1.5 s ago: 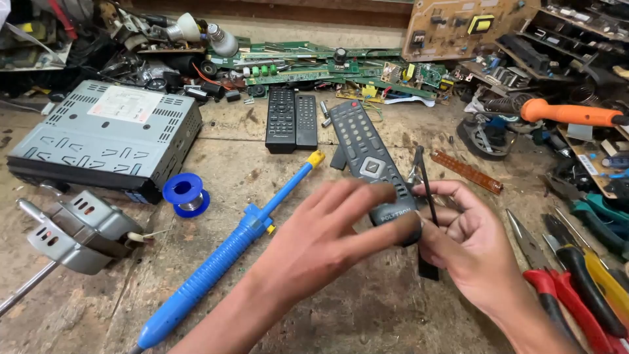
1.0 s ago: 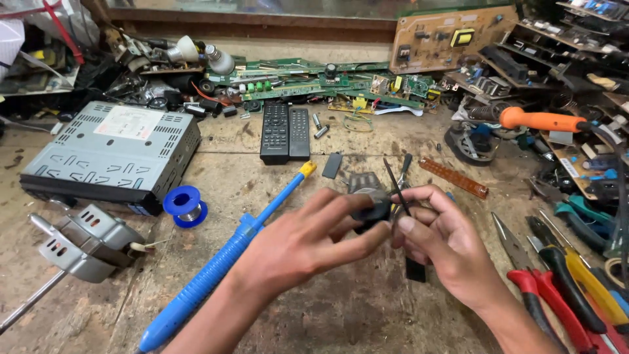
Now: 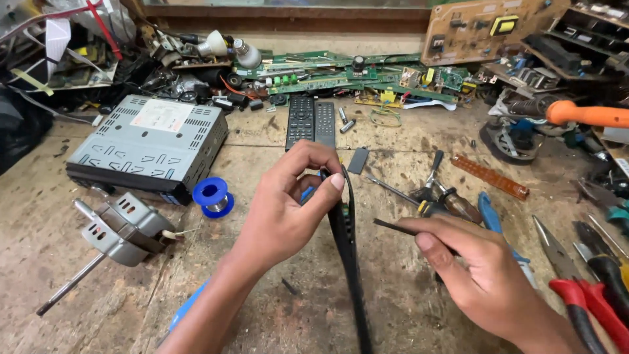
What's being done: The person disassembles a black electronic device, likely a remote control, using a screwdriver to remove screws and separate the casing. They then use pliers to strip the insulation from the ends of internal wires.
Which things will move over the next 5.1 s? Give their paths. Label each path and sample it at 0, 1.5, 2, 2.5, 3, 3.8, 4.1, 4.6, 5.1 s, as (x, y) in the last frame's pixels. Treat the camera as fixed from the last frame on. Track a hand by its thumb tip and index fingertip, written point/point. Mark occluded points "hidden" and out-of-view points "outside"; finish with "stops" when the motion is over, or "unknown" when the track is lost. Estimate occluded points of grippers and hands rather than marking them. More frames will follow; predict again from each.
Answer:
black remote control body (back casing): (348, 261) (348, 302) (347, 304) (349, 306) (347, 303) (348, 309) (347, 309) (357, 312) (355, 309)
thin green-handled screwdriver: (418, 233) (441, 272) (430, 287) (420, 279) (394, 248) (391, 281) (399, 275) (443, 268) (417, 291)
left hand: (339, 176)/(338, 180) (359, 221)/(362, 228) (362, 221)/(364, 230) (363, 222)/(363, 232) (360, 221)/(360, 236) (361, 220)/(358, 233) (362, 219)/(360, 234) (360, 221)/(360, 236) (359, 219)/(362, 230)
right hand: (420, 242)/(397, 223) (439, 274)/(426, 271) (436, 291)/(414, 290) (442, 255)/(453, 230) (448, 216)/(458, 244) (431, 259)/(422, 308) (436, 248)/(435, 289) (497, 231)/(487, 281) (461, 265)/(458, 313)

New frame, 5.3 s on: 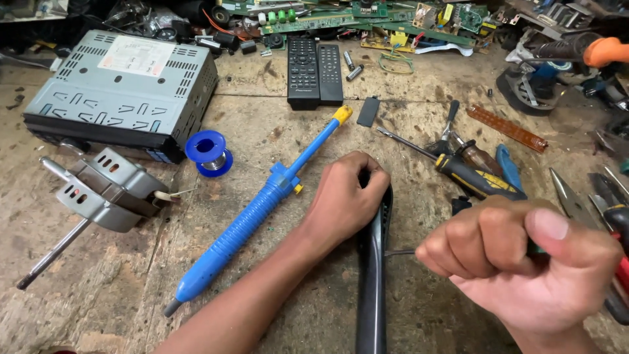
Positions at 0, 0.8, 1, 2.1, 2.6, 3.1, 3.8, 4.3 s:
black remote control body (back casing): (372, 267) (373, 268) (371, 270) (349, 272) (349, 275) (343, 274) (338, 274) (362, 263)
thin green-handled screwdriver: (467, 250) (453, 243) (454, 266) (501, 164) (529, 176) stops
long green and brown remote circuit board: hidden hidden hidden (351, 275) (350, 277) (343, 277) (359, 275) (387, 265)
left hand: (379, 172)/(380, 186) (381, 171)/(385, 182) (382, 173)/(384, 185) (355, 171)/(372, 161) (353, 175)/(378, 168) (349, 153)/(357, 143) (342, 171)/(340, 174) (381, 194)/(361, 181)
right hand: (541, 222)/(524, 266) (565, 211)/(522, 252) (555, 253)/(532, 296) (477, 150)/(461, 155) (456, 196)/(452, 186) (390, 234)/(390, 205) (373, 248)/(383, 213) (413, 202)/(402, 183)

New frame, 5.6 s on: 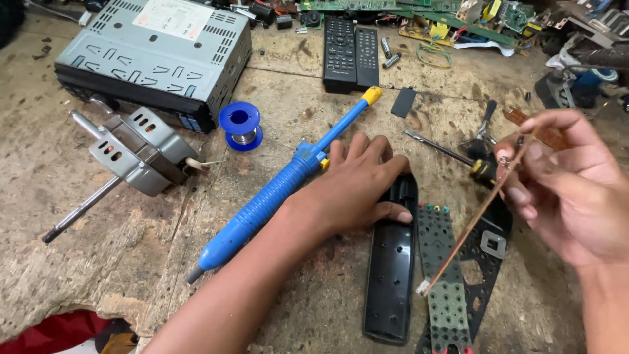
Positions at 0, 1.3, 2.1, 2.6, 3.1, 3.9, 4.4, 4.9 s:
small black-handled brush: (485, 124) (485, 124) (485, 124) (485, 124) (485, 124) (573, 112) (493, 219) (434, 281)
long green and brown remote circuit board: (479, 211) (417, 187) (391, 184) (392, 186) (405, 201) (400, 204) (400, 214) (396, 211)
left hand: (410, 219)/(402, 178) (416, 128)/(415, 104) (395, 115)/(419, 99) (389, 85)/(423, 106) (405, 102)/(439, 120) (399, 106)/(438, 127) (404, 123)/(444, 148) (393, 123)/(438, 144)
right hand: (526, 155)/(529, 131) (446, 207)/(429, 200) (497, 187)/(504, 168) (539, 165)/(536, 160) (489, 138)/(494, 119) (535, 119)/(535, 108) (440, 214)/(447, 208) (405, 286)/(428, 294)

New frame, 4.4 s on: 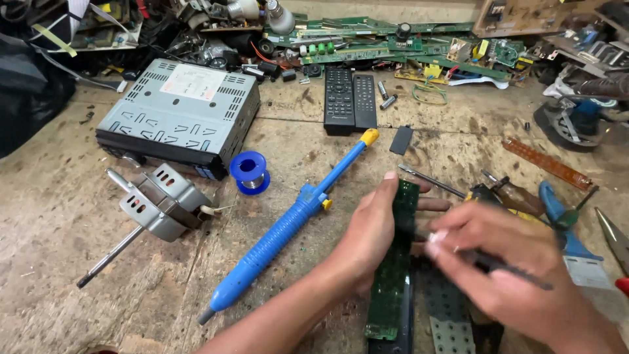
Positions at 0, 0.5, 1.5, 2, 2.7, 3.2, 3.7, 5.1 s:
small black-handled brush: (486, 261) (430, 326) (424, 339) (489, 234) (468, 264) (475, 239) (440, 284) (513, 227)
long green and brown remote circuit board: (393, 259) (389, 255) (382, 243) (386, 249) (384, 244) (393, 234) (389, 238) (414, 258)
left hand: (392, 171)/(435, 190) (383, 170)/(428, 187) (375, 159)/(420, 175) (387, 164)/(431, 181) (385, 157)/(415, 167) (385, 167)/(400, 162) (385, 175)/(401, 174) (418, 178)/(466, 214)
right hand: (429, 258)/(435, 253) (395, 334)/(420, 342) (392, 345)/(419, 353) (449, 221)/(467, 234) (419, 265)/(428, 270) (435, 244)/(442, 237) (407, 300)/(418, 300) (466, 224)/(476, 222)

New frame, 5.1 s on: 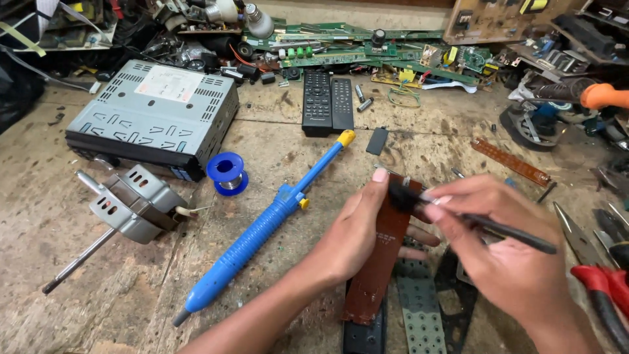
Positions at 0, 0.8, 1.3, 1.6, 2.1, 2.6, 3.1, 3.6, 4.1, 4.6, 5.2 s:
small black-handled brush: (472, 218) (405, 287) (414, 270) (408, 275) (409, 289) (421, 262) (433, 235) (443, 219) (447, 210) (416, 252) (415, 267)
long green and brown remote circuit board: (382, 250) (362, 254) (359, 245) (353, 244) (352, 246) (364, 223) (368, 242) (363, 221) (366, 225) (359, 220) (360, 233)
left hand: (384, 173)/(432, 208) (365, 167)/(380, 165) (355, 161)/(369, 162) (352, 159)/(362, 159) (356, 160)/(368, 164) (365, 161)/(376, 169) (370, 147)/(395, 154) (366, 137)/(389, 143) (372, 145)/(392, 146) (359, 150)/(377, 143) (367, 153)/(379, 154)
right hand: (429, 217)/(438, 214) (369, 305)/(377, 306) (378, 280)/(389, 280) (375, 289)/(388, 290) (381, 295)/(396, 297) (380, 254)/(397, 281) (403, 237)/(408, 236) (407, 215)/(409, 213) (442, 204)/(433, 205) (414, 250)/(406, 253) (412, 264)/(401, 260)

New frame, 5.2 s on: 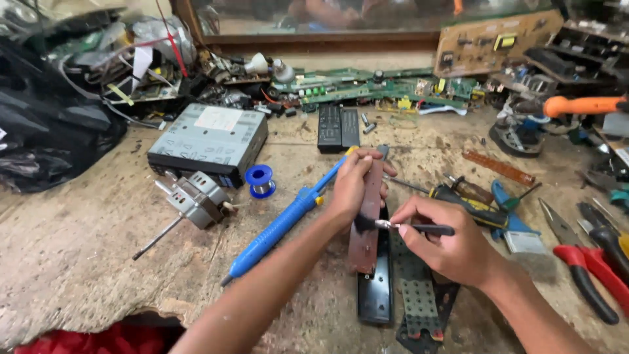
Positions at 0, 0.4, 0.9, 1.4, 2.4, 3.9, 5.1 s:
black remote control body (back casing): (378, 267) (378, 267) (378, 267) (378, 267) (378, 267) (382, 257) (410, 156)
small black-handled brush: (405, 227) (402, 242) (378, 218) (383, 222) (403, 189) hidden (421, 203)
long green and brown remote circuit board: (368, 216) (358, 217) (350, 224) (345, 231) stops
left hand: (369, 152)/(379, 153) (359, 153)/(372, 156) (344, 155)/(364, 164) (334, 161)/(367, 174) (337, 163)/(369, 177) (346, 162)/(355, 163) (344, 161)/(351, 146)
right hand: (402, 223)/(396, 224) (396, 236)/(396, 240) (371, 217)/(368, 219) (378, 214)/(375, 218) (392, 198)/(389, 194) (373, 229)/(367, 210) (436, 162)/(453, 163)

